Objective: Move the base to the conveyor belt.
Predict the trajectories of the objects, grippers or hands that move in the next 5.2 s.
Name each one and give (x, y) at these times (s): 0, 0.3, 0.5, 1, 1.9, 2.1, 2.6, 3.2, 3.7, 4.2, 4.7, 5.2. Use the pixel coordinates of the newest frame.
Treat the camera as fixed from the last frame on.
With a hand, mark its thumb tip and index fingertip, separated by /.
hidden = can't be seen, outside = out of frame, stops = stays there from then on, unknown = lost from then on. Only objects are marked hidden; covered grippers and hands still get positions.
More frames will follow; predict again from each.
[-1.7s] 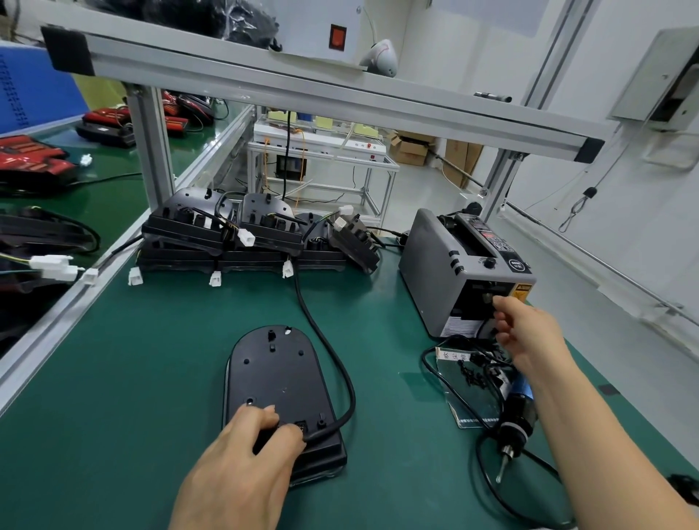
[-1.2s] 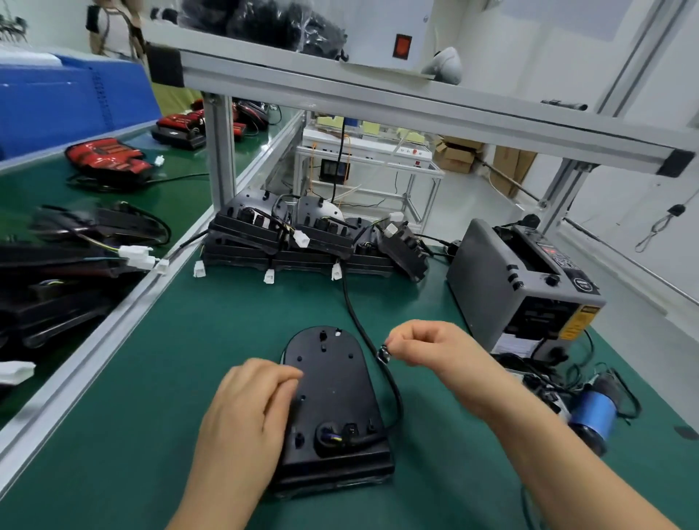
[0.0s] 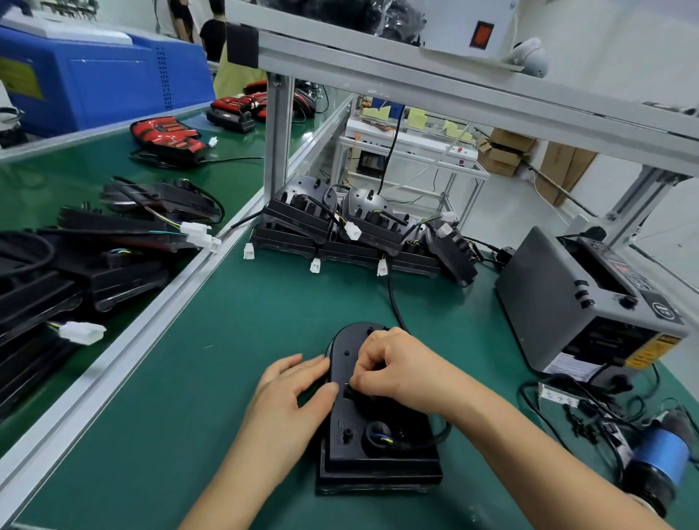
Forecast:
black plastic base with cable: (377, 410) (377, 409) (377, 410) (375, 412) (377, 405) (377, 408) (377, 405) (379, 404) (379, 410) (379, 410) (378, 410) (389, 428)
small piece of black tape: (349, 391) (350, 391) (349, 389) hidden hidden hidden hidden hidden (353, 396) (353, 396) (353, 396) (359, 408)
left hand: (331, 380)/(331, 347) (331, 382)/(331, 350) (330, 382)/(330, 351) (340, 383)/(330, 351) (297, 427)/(353, 384) (303, 416)/(356, 386) (306, 413)/(359, 388) (300, 440)/(359, 392) (297, 297)/(263, 213) (294, 335)/(290, 331) (300, 356)/(303, 337) (320, 400)/(345, 397)
right hand: (353, 380)/(364, 388) (350, 380)/(361, 390) (349, 380)/(357, 390) (348, 379)/(359, 387) (405, 381)/(387, 352) (406, 381)/(386, 360) (410, 291)/(411, 294) (437, 280)/(444, 286) (406, 305)/(393, 312) (390, 320)/(385, 300) (412, 398)/(440, 368) (395, 402)/(392, 389)

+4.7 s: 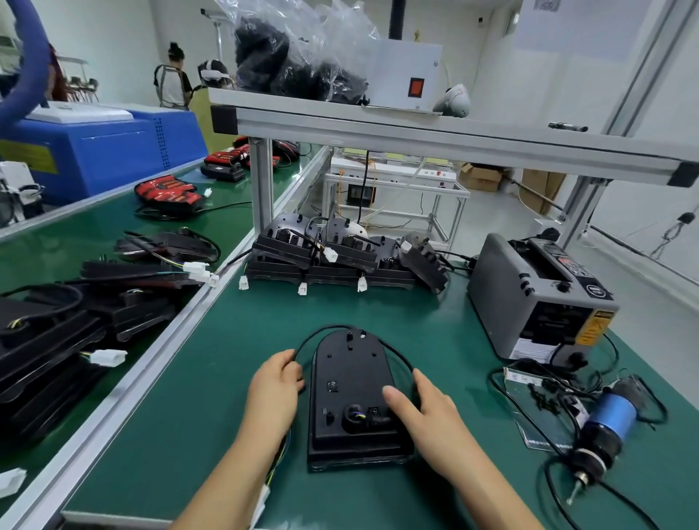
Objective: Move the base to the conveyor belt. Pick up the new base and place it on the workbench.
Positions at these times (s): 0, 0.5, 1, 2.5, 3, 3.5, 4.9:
black plastic base with cable: (356, 397) (363, 408) (382, 358) hidden hidden (80, 278) (80, 278)
small piece of black tape: (332, 386) (338, 396) (365, 347) hidden hidden hidden hidden
left hand: (290, 363)/(293, 348) (308, 396)/(331, 393) (339, 376)/(340, 371) unknown
right hand: (385, 385)/(413, 362) (368, 388)/(370, 382) (408, 352)/(413, 338) unknown

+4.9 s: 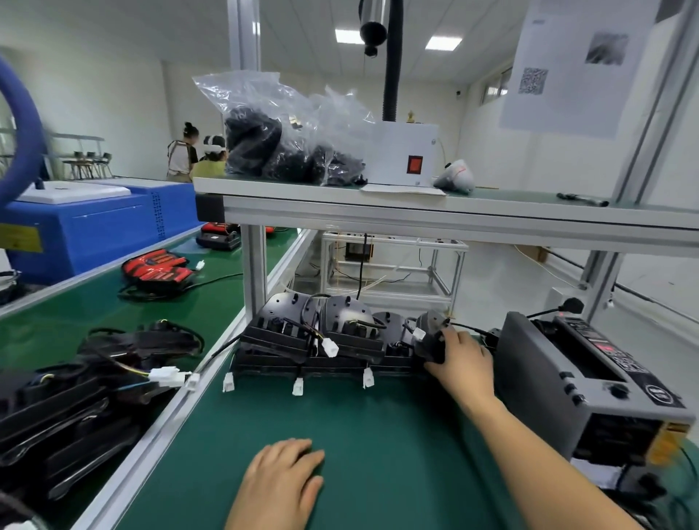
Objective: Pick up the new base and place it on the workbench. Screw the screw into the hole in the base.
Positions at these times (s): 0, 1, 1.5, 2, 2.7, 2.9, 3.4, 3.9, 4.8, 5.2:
black plastic base with cable: (434, 339) (377, 525) outside outside outside stops
small cable clamp: hidden hidden hidden hidden hidden hidden hidden hidden (526, 514) outside
left hand: outside/(332, 488) outside/(373, 492) outside/(372, 516) outside outside outside outside outside outside outside
right hand: (426, 361)/(444, 330) outside outside outside (634, 513)/(606, 507) (660, 525)/(640, 513) (635, 518)/(630, 514) (631, 520)/(629, 514) (526, 523)/(531, 517) outside

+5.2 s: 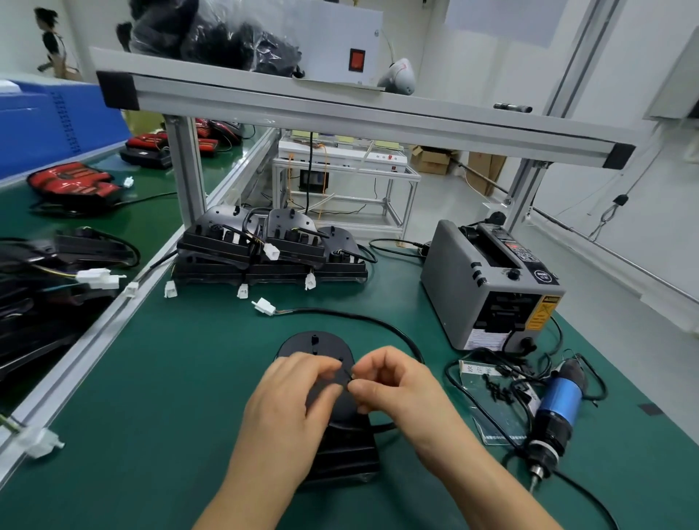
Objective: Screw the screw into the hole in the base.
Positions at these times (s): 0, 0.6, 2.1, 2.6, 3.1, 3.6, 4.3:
small cable clamp: (349, 379) (339, 393) (342, 419) (346, 430) (346, 422) hidden hidden
left hand: (336, 394)/(344, 376) (338, 394)/(333, 398) (336, 434)/(335, 437) (337, 431)/(335, 438) (338, 430)/(336, 437) (309, 410)/(330, 417) (349, 455)/(344, 410)
right hand: (347, 387)/(353, 375) (332, 400)/(343, 392) (334, 437)/(347, 446) (350, 447)/(367, 458) (338, 437)/(358, 439) (343, 415)/(337, 418) (339, 415)/(348, 431)

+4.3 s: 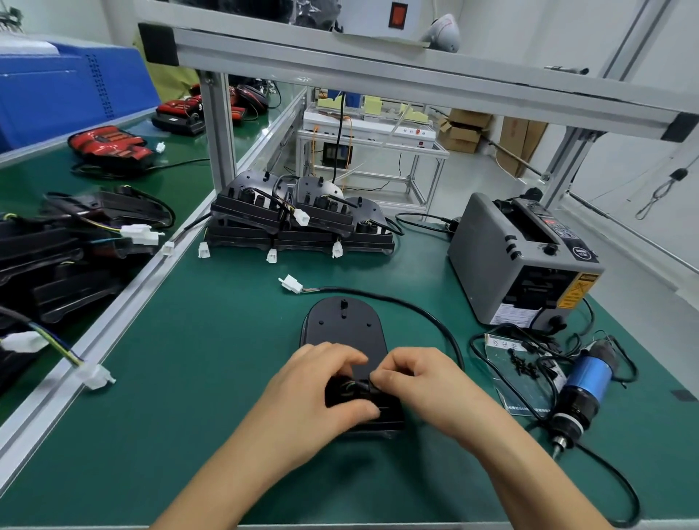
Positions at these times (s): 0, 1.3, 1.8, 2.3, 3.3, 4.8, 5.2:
small black screw: hidden hidden hidden hidden (370, 370) (366, 384) (367, 385)
left hand: (378, 407)/(374, 367) (365, 382)/(364, 383) (369, 388)/(369, 392) (369, 386)/(373, 392) (371, 384)/(368, 389) (346, 396)/(360, 391) (349, 397)/(358, 391)
right hand: (367, 372)/(375, 387) (369, 374)/(372, 379) (402, 353)/(408, 358) (511, 343)/(523, 351) (372, 372)/(381, 380) (363, 385)/(375, 384) (357, 383)/(372, 383)

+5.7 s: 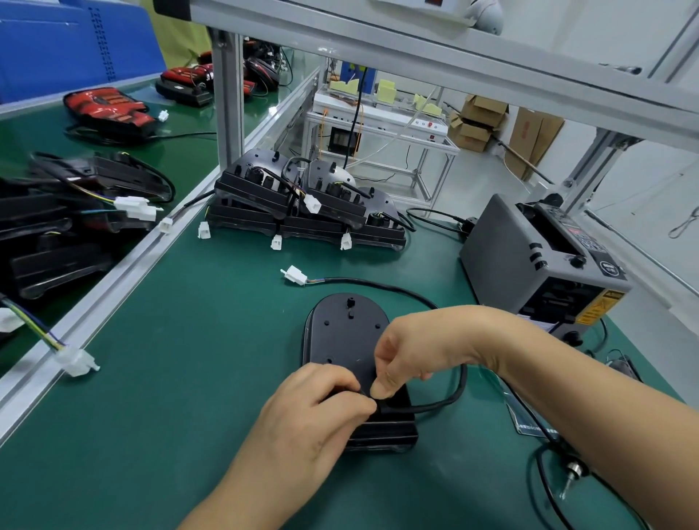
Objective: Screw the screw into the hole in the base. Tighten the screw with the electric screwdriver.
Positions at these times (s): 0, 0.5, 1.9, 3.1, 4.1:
blue and black electric screwdriver: (603, 404) (603, 404) (603, 404) outside (521, 237)
left hand: (367, 410)/(371, 406) (386, 406)/(371, 407) (368, 401)/(370, 408) stops
right hand: (364, 392)/(383, 388) (369, 390)/(385, 386) (553, 335)/(562, 347) outside/(692, 330) (498, 197)/(496, 190)

